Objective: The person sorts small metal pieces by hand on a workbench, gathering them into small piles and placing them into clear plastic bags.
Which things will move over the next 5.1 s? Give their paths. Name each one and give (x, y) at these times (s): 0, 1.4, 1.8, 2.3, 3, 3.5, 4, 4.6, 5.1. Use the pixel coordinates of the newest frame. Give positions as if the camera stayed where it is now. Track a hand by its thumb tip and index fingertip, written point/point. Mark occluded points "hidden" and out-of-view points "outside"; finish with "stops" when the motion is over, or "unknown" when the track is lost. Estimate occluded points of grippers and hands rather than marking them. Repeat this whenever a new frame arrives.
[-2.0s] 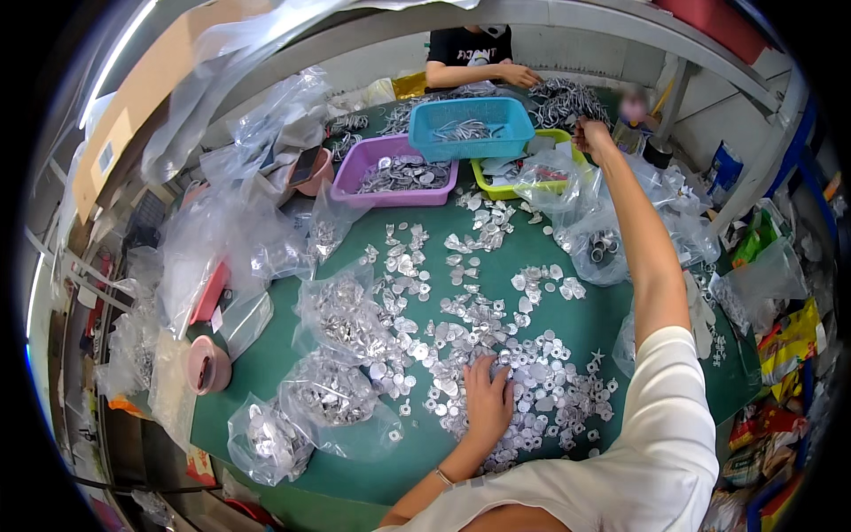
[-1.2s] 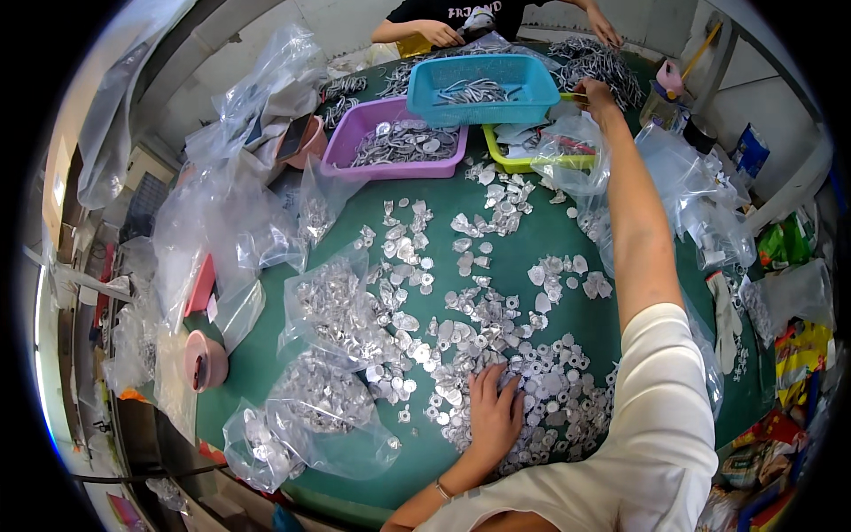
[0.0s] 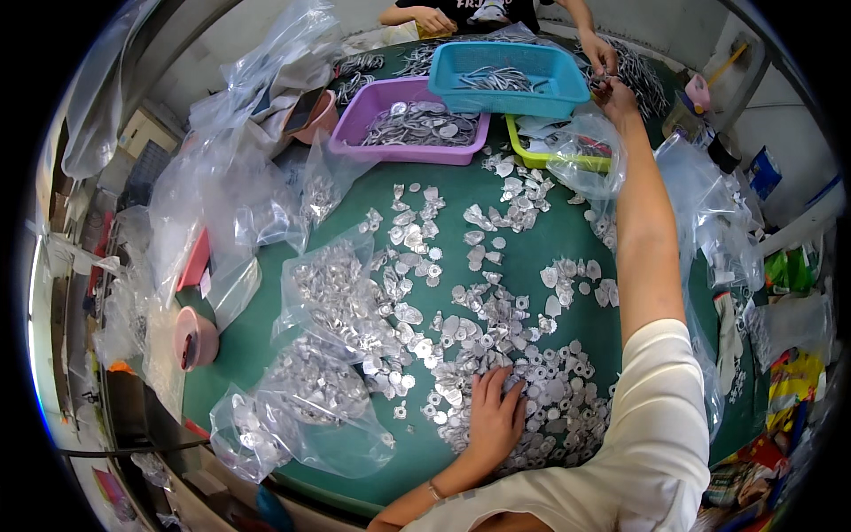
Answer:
left hand: (522, 401)/(523, 383) (473, 340)/(474, 320) (481, 296)/(491, 289) (472, 367)/(462, 347) (513, 381)/(511, 373) (503, 379)/(509, 375) (525, 406)/(529, 392) (502, 440)/(507, 428) (481, 362)/(476, 346)
right hand: (609, 77)/(603, 80) (534, 412)/(533, 383) (525, 309)/(523, 294) (535, 376)/(535, 366) (532, 380)/(534, 366) (556, 377)/(563, 365) (615, 362)/(604, 361) (610, 350)/(611, 341) (571, 365)/(556, 355)

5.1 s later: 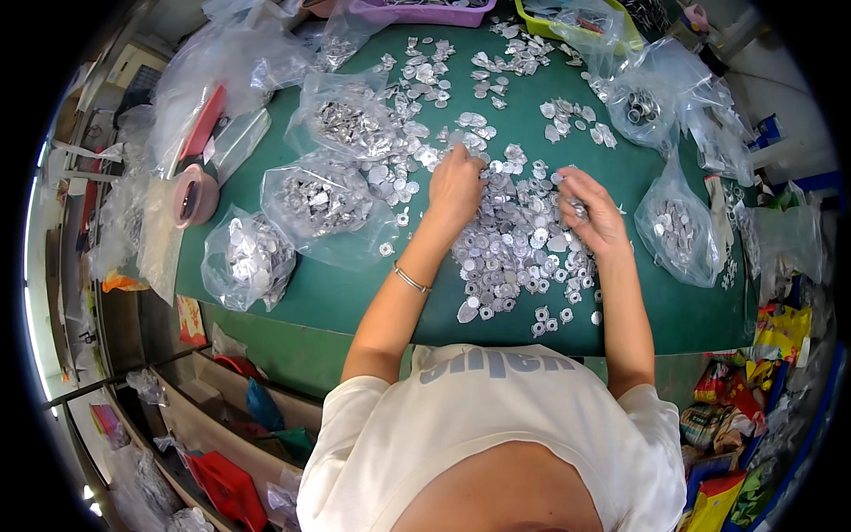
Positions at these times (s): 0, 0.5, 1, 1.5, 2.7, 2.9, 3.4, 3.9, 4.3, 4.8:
handful of silver metal pieces: hidden (438, 199) (435, 192) (432, 186) hidden hidden hidden (453, 216) hidden hidden
small bunch of silver metal pieces: hidden hidden hidden hidden hidden hidden (574, 202) (585, 216) (593, 227) (603, 241)
left hand: (484, 183)/(480, 167) (433, 186)/(443, 177) (469, 197)/(472, 180) (419, 172)/(431, 169) (466, 201)/(465, 193) (457, 185)/(455, 181) (479, 225)/(465, 211) (450, 187)/(476, 201) (510, 250)/(511, 243) (509, 259)/(508, 242)
right hand: (572, 177)/(557, 171) (510, 190)/(510, 178) (510, 168)/(505, 174) (477, 175)/(473, 166) (510, 184)/(507, 175) (500, 204)/(495, 191) (588, 185)/(572, 171) (536, 226)/(532, 211) (532, 226)/(534, 214) (621, 219)/(610, 218)

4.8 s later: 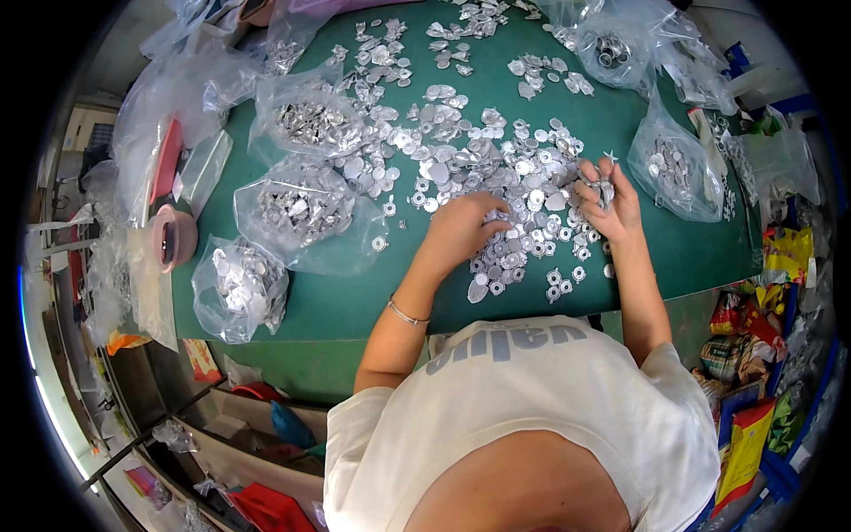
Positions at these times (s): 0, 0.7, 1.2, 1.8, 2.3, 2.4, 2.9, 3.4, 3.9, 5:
handful of silver metal pieces: hidden hidden (520, 246) (518, 234) (518, 239) (517, 236) (514, 235) (515, 236) (522, 242) (537, 219)
left hand: (508, 227)/(503, 210) (510, 201)/(514, 192) (506, 197)/(539, 204) (504, 199)/(528, 197) (505, 202)/(532, 208) (503, 201)/(531, 205) (502, 199)/(529, 203) (503, 202)/(529, 208) (509, 207)/(537, 213) (504, 198)/(521, 195)
right hand: (614, 165)/(603, 166) (603, 169)/(591, 177) (515, 238)/(504, 225) (555, 183)/(561, 167) (578, 182)/(591, 175) (588, 171)/(592, 171) (578, 219)/(583, 206) (640, 197)/(626, 204) (600, 227)/(606, 203) (527, 201)/(531, 186)

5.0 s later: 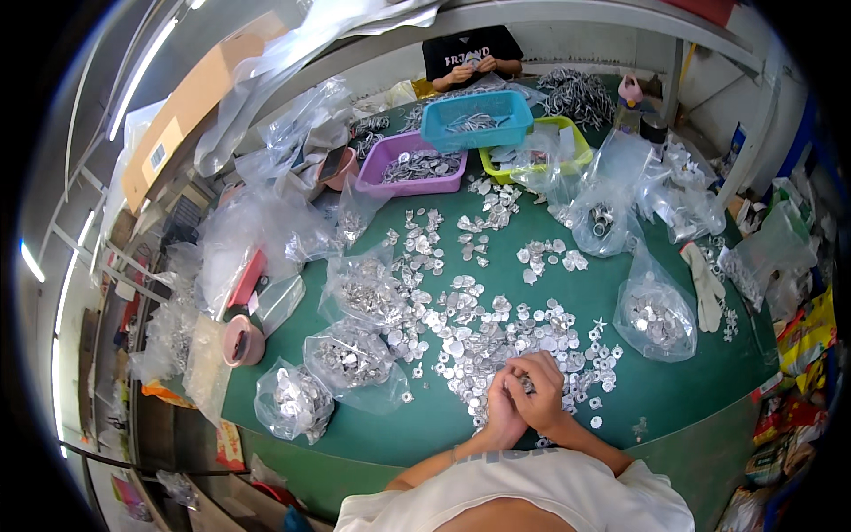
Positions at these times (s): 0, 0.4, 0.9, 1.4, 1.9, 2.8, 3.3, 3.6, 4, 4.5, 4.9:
handful of silver metal pieces: (527, 384) (522, 381) (517, 372) (444, 411) (347, 359) hidden hidden hidden hidden hidden hidden
small bunch of silver metal pieces: hidden hidden hidden hidden hidden hidden (550, 330) (544, 331) (537, 332) (520, 306) (508, 288)
left hand: (506, 368)/(521, 364) (506, 364)/(521, 362) (504, 353)/(514, 350) (425, 393)/(433, 386) (321, 349)/(325, 340) (459, 337)/(458, 312) (477, 377)/(485, 365) (468, 358)/(467, 340) (461, 354)/(462, 338) (444, 326)/(449, 317) (437, 325)/(456, 316)
right hand: (513, 372)/(514, 360) (522, 376)/(522, 350) (586, 341)/(575, 326) (564, 337)/(560, 324) (546, 337)/(541, 327) (486, 349)/(479, 333) (555, 327)/(543, 321) (518, 347)/(519, 336) (532, 322)/(521, 311) (475, 312)/(485, 304) (488, 269)/(485, 268)

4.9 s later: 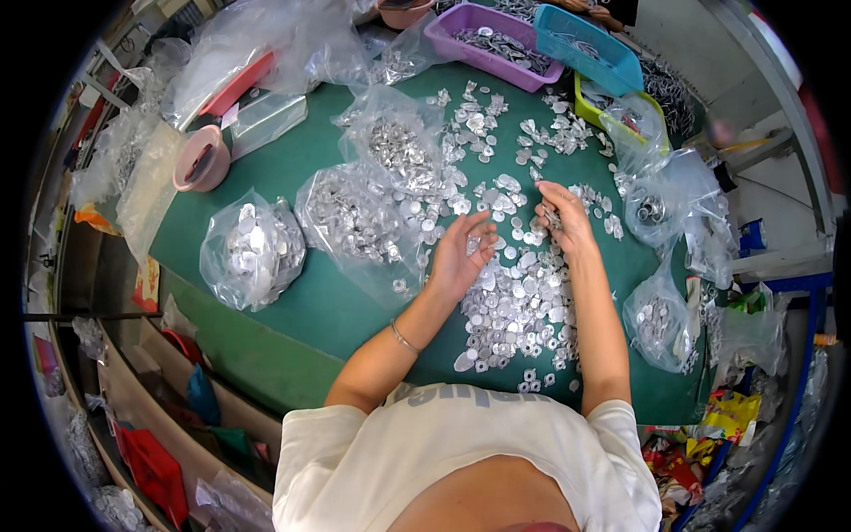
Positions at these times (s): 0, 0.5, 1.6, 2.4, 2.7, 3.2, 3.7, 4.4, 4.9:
left hand: (461, 217)/(484, 216) (476, 236)/(478, 208) (460, 237)/(434, 207) (468, 247)/(467, 230) (468, 244)/(469, 228) (473, 243)/(477, 228) (492, 232)/(505, 213) (512, 254)/(507, 242) (504, 238)/(507, 236)
right hand: (542, 188)/(536, 184) (525, 206)/(530, 190) (413, 181)/(405, 182) (519, 162)/(526, 147) (535, 182)/(537, 166) (520, 251)/(518, 233) (564, 266)/(561, 256) (560, 281)/(564, 271) (556, 248)/(555, 245)

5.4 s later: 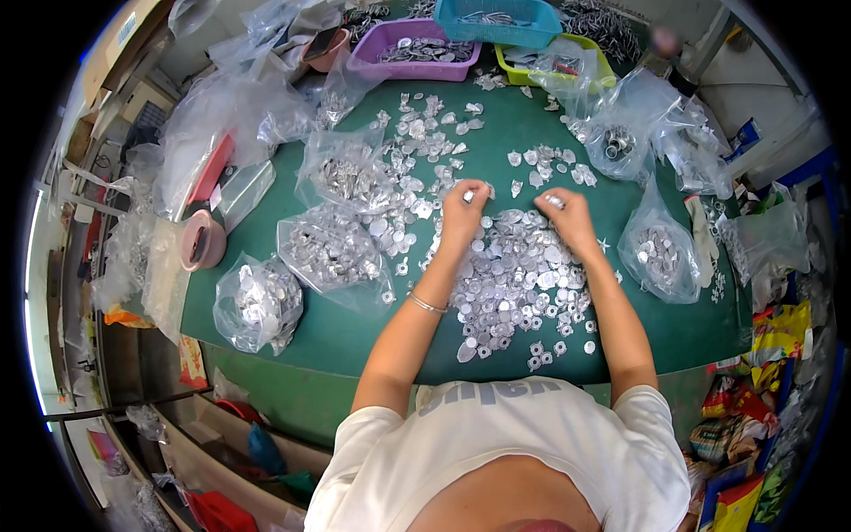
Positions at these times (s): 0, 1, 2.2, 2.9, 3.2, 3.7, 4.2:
handful of silver metal pieces: (468, 196) (485, 233) (465, 228) (469, 236) (454, 232) (433, 251) hidden
left hand: (486, 189)/(484, 192) (484, 219)/(489, 220) (453, 206)/(469, 208) (452, 212)/(478, 204) (440, 212)/(449, 214) (410, 231)/(420, 229) (340, 232)/(327, 222)
right hand: (537, 202)/(538, 200) (537, 245)/(538, 233) (524, 185)/(525, 181) (468, 224)/(466, 217) (458, 173)/(456, 158) (478, 184)/(472, 173) (483, 172)/(476, 162)

